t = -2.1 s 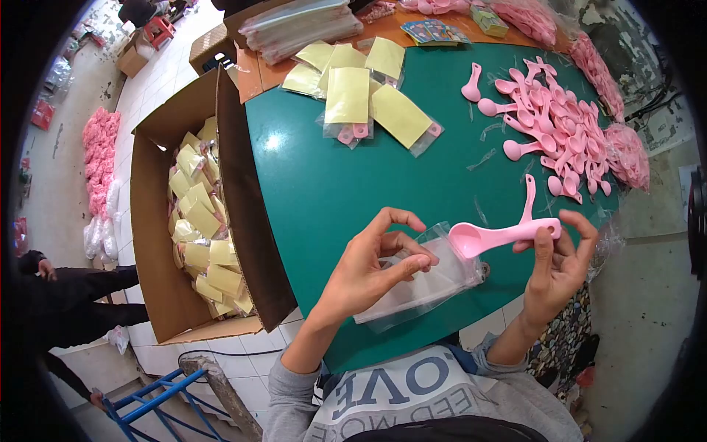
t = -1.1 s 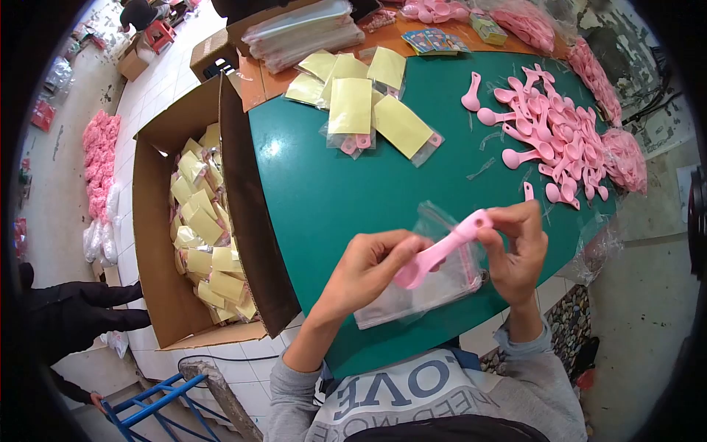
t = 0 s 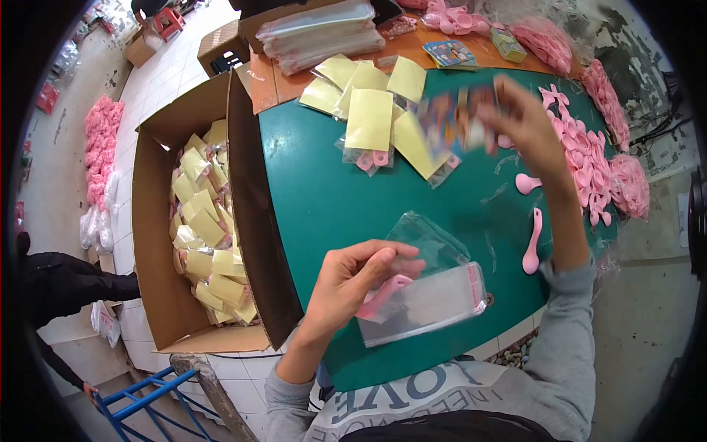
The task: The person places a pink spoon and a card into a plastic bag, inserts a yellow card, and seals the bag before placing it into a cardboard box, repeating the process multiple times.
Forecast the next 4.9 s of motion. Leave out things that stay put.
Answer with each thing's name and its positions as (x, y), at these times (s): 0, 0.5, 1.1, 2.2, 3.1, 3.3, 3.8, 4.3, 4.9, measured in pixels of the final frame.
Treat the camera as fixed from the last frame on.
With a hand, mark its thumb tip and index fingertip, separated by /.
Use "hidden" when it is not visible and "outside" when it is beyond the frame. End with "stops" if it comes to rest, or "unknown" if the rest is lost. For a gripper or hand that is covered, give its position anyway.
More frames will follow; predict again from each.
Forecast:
pink plastic spoon: (381, 296) (396, 298) (418, 329) (417, 305) (418, 311) (416, 316) (420, 317) (426, 333) (427, 336)
clear plastic bag: (403, 271) (403, 293) (427, 319) (397, 281) (396, 285) (397, 291) (398, 293) (404, 311) (399, 304)
picture card with yellow back: (458, 119) (476, 268) (436, 308) (396, 267) (395, 272) (395, 276) (395, 279) (402, 296) (399, 300)
left hand: (391, 248)/(411, 251) (416, 279)/(429, 271) (435, 324)/(436, 269) (383, 331)/(368, 289) (391, 343)/(382, 310) (389, 341)/(392, 319) (389, 351)/(403, 335) (391, 360)/(391, 343) (396, 350)/(384, 342)
right hand: (479, 110)/(473, 101) (504, 272)/(506, 258) (451, 321)/(456, 311) (418, 344)/(418, 328) (405, 362)/(400, 353) (455, 379)/(454, 368) (471, 304)/(467, 279) (433, 345)/(433, 337) (434, 332)/(438, 329)

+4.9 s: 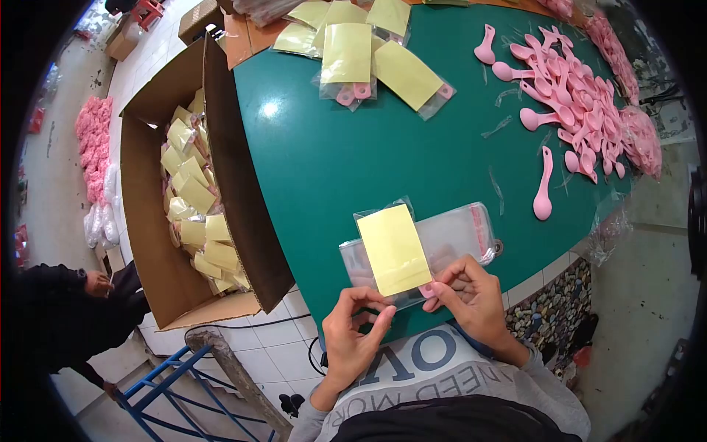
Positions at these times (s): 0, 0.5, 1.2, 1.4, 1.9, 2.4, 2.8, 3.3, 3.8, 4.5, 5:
pink plastic spoon: (428, 291) (425, 291) (350, 105) stops
clear plastic bag: (394, 253) (393, 254) (312, 108) stops
picture card with yellow back: (394, 249) (393, 251) (306, 106) stops
pink plastic spoon: (545, 185) (545, 185) (545, 185) (539, 176) (500, 215) (498, 220) (469, 235) (429, 257) (376, 259) (366, 258) (398, 270)
clear plastic bag: hidden hidden hidden (426, 247) (424, 247) (406, 262) (408, 264) (411, 259) (393, 231) (387, 240) (408, 263)
picture card with yellow back: hidden hidden hidden hidden hidden hidden hidden hidden outside (446, 69) (460, 247)
left hand: (392, 307)/(379, 298) (386, 306)/(376, 274) (411, 227)/(409, 199) (440, 234)/(441, 218) (418, 212)/(418, 207) (416, 249)/(404, 215) (420, 253)/(413, 214) (421, 232)/(439, 236) (384, 208)/(411, 206) (372, 215)/(397, 209) (414, 242)/(427, 234)
right hand: (435, 286)/(440, 282) (432, 284)/(425, 250) (550, 172)/(559, 154) (540, 173)/(546, 150) (519, 201)/(526, 170) (543, 206)/(547, 184) (506, 217)/(512, 191) (485, 292)/(479, 219) outside (472, 44)/(473, 36) (481, 236)/(496, 216)

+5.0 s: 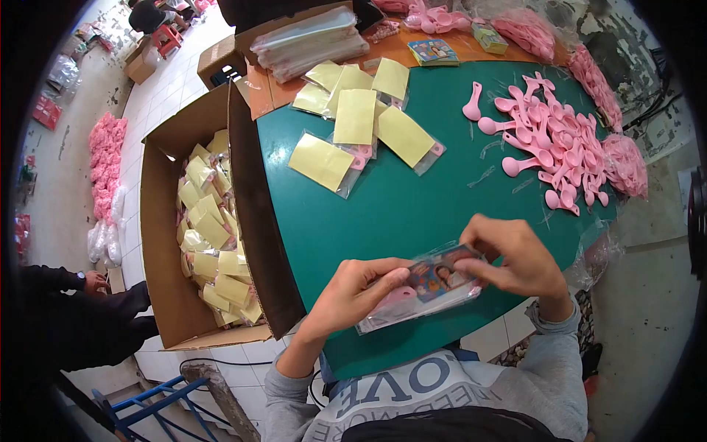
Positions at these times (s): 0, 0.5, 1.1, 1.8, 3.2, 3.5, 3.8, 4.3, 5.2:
pink plastic spoon: (395, 296) (402, 304) (414, 314) (411, 308) (409, 209) (426, 195) (391, 216) (388, 218) (385, 230)
clear plastic bag: (403, 290) (406, 296) (411, 303) (411, 302) (406, 264) (419, 252) (399, 265) (394, 267) (398, 283)
picture card with yellow back: (444, 274) (422, 287) (411, 297) (400, 293) (409, 257) (423, 241) (399, 249) (394, 253) (396, 266)
left hand: (408, 272)/(418, 267) (412, 280)/(424, 261) (424, 299)/(411, 235) (404, 307)/(411, 265) (400, 314)/(378, 275) (404, 336)/(385, 280) (389, 319)/(405, 307) (351, 321)/(401, 321) (377, 315)/(399, 320)
right hand: (460, 264)/(471, 248) (449, 278)/(446, 270) (429, 302)/(420, 287) (433, 295)/(428, 284) (417, 267)/(442, 213) (430, 251)/(454, 203) (415, 256)/(433, 210) (392, 334)/(393, 321) (556, 169)/(552, 160)

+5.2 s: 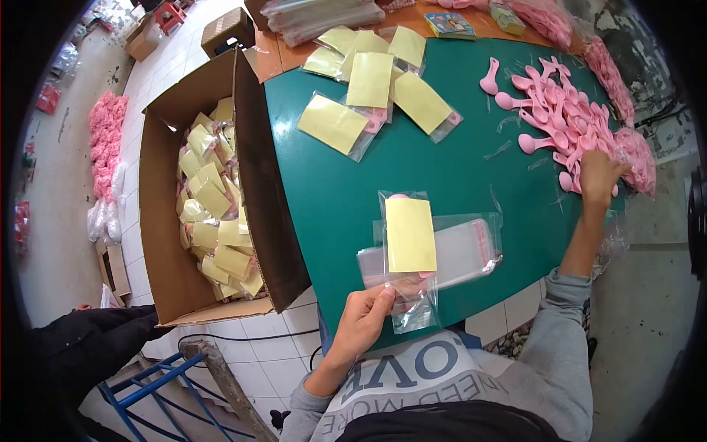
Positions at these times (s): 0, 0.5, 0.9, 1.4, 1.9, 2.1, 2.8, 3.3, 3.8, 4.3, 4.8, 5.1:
pink plastic spoon: (399, 198) (388, 205) (388, 214) (419, 292) (431, 281) (428, 279) (432, 279) (431, 284) (428, 287) (430, 288) (367, 128) (367, 128)
clear plastic bag: (411, 254) (408, 257) (409, 268) (405, 267) (408, 264) (406, 261) (409, 259) (405, 256) (401, 251) (404, 252) (355, 98) (355, 98)
picture card with yellow back: (410, 235) (406, 241) (406, 250) (401, 251) (401, 246) (400, 242) (405, 242) (404, 248) (401, 249) (404, 250) (355, 93) (355, 93)
pink plastic spoon: (538, 143) (538, 143) (538, 143) (538, 143) (538, 143) (538, 143) (538, 143) (538, 143) (538, 143) (538, 143) (543, 148) (530, 164)
left hand: (388, 288)/(410, 294) (396, 295)/(418, 299) (399, 306)/(413, 311) (397, 291)/(405, 292) (391, 284)/(397, 267) (399, 275)/(423, 254) (411, 300)/(422, 285) (399, 300)/(388, 292) (394, 297)/(385, 292) (392, 290)/(385, 257) (446, 238)/(444, 214) (447, 225)/(446, 213)
right hand: (572, 151)/(569, 141) (430, 281)/(429, 232) (430, 284)/(429, 237) (444, 280)/(437, 254) (444, 292)/(444, 283) (447, 298)/(451, 294) (434, 288)/(440, 275) (439, 288)/(440, 279) (433, 272)/(439, 269) (436, 271)/(430, 240) (553, 149)/(545, 134) (563, 158)/(556, 134)

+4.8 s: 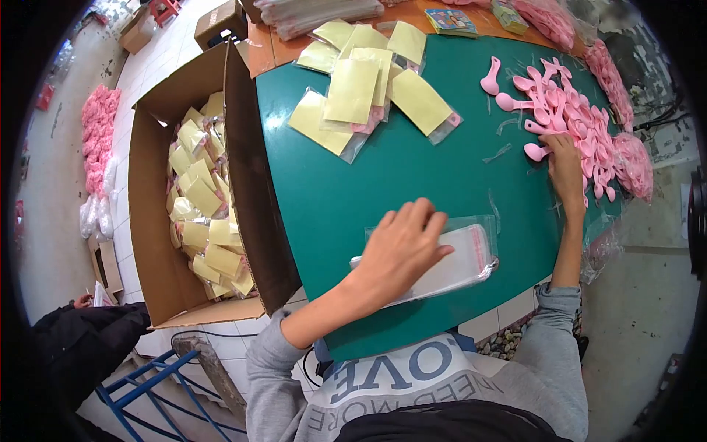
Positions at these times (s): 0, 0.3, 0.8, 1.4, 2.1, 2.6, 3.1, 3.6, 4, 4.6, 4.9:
pink plastic spoon: (544, 151) (530, 169) (483, 224) (478, 241) (425, 271) (402, 270) (389, 253) (395, 256) (409, 273) (435, 285) (424, 291)
clear plastic bag: (436, 243) (435, 236) (404, 276) (405, 282) (430, 256) (410, 247) (405, 228) (400, 255) (413, 264) (436, 275) (431, 283)
picture card with yellow back: hidden hidden hidden hidden hidden (452, 20) (451, 21) (472, 208) (473, 245) (444, 264) (430, 278)
left hand: (443, 245)/(441, 221) (445, 232)/(444, 220) (413, 258)/(405, 230) (426, 269)/(423, 230) (429, 241)/(447, 242) (406, 242)/(430, 244) (394, 216)/(418, 218) (404, 219)/(422, 226) (420, 245)/(425, 254) (449, 275)/(448, 216) (414, 295)/(407, 213)
right hand: (553, 153)/(546, 138) (565, 165)/(560, 141) (520, 219)/(534, 198) (513, 227)/(539, 209) (489, 305)/(476, 236) (501, 25)/(509, 31) (468, 11)/(476, 9) (502, 193)/(502, 176) (507, 230)/(510, 216) (451, 278)/(465, 254) (461, 275)/(468, 261)

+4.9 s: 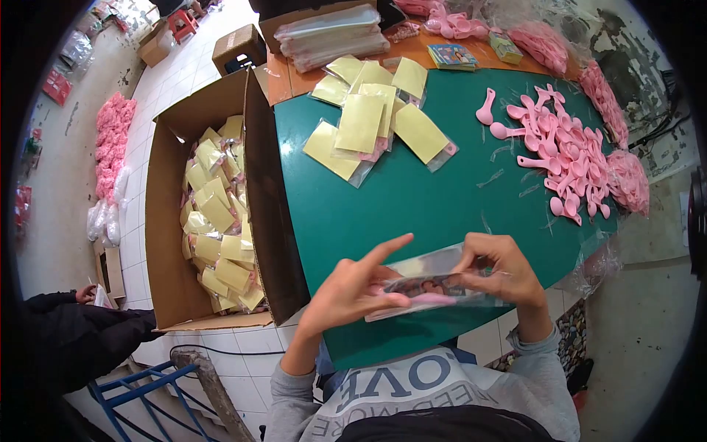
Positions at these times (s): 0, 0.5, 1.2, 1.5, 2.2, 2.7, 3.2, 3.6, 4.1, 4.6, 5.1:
pink plastic spoon: (420, 298) (423, 303) (425, 273) (425, 271) (417, 296) (420, 300) (430, 308) (428, 312) (424, 312) (430, 271) (402, 190)
clear plastic bag: (425, 290) (432, 295) (409, 252) (408, 251) (404, 275) (402, 281) (407, 287) (403, 277) (401, 277) (406, 225) (392, 158)
picture card with yellow back: (425, 286) (428, 287) (410, 232) (410, 233) (403, 254) (402, 259) (405, 270) (403, 271) (402, 273) (405, 218) (394, 152)
left hand: (411, 301)/(405, 229) (398, 305)/(390, 242) (382, 301)/(370, 262) (384, 314)/(378, 272) (386, 309)/(402, 290) (384, 316)/(403, 305) (395, 328)/(396, 318) (401, 325)/(396, 319) (393, 317)/(381, 306) (388, 272)/(380, 228) (434, 262)/(432, 244)
right hand: (453, 285)/(459, 272) (454, 292)/(462, 287) (425, 327)/(422, 302) (402, 322)/(407, 309) (544, 228)/(541, 215) (431, 315)/(431, 295) (438, 317)/(438, 309) (433, 305)/(436, 307) (432, 303)/(436, 299) (445, 290)/(445, 255) (513, 131)/(507, 122)

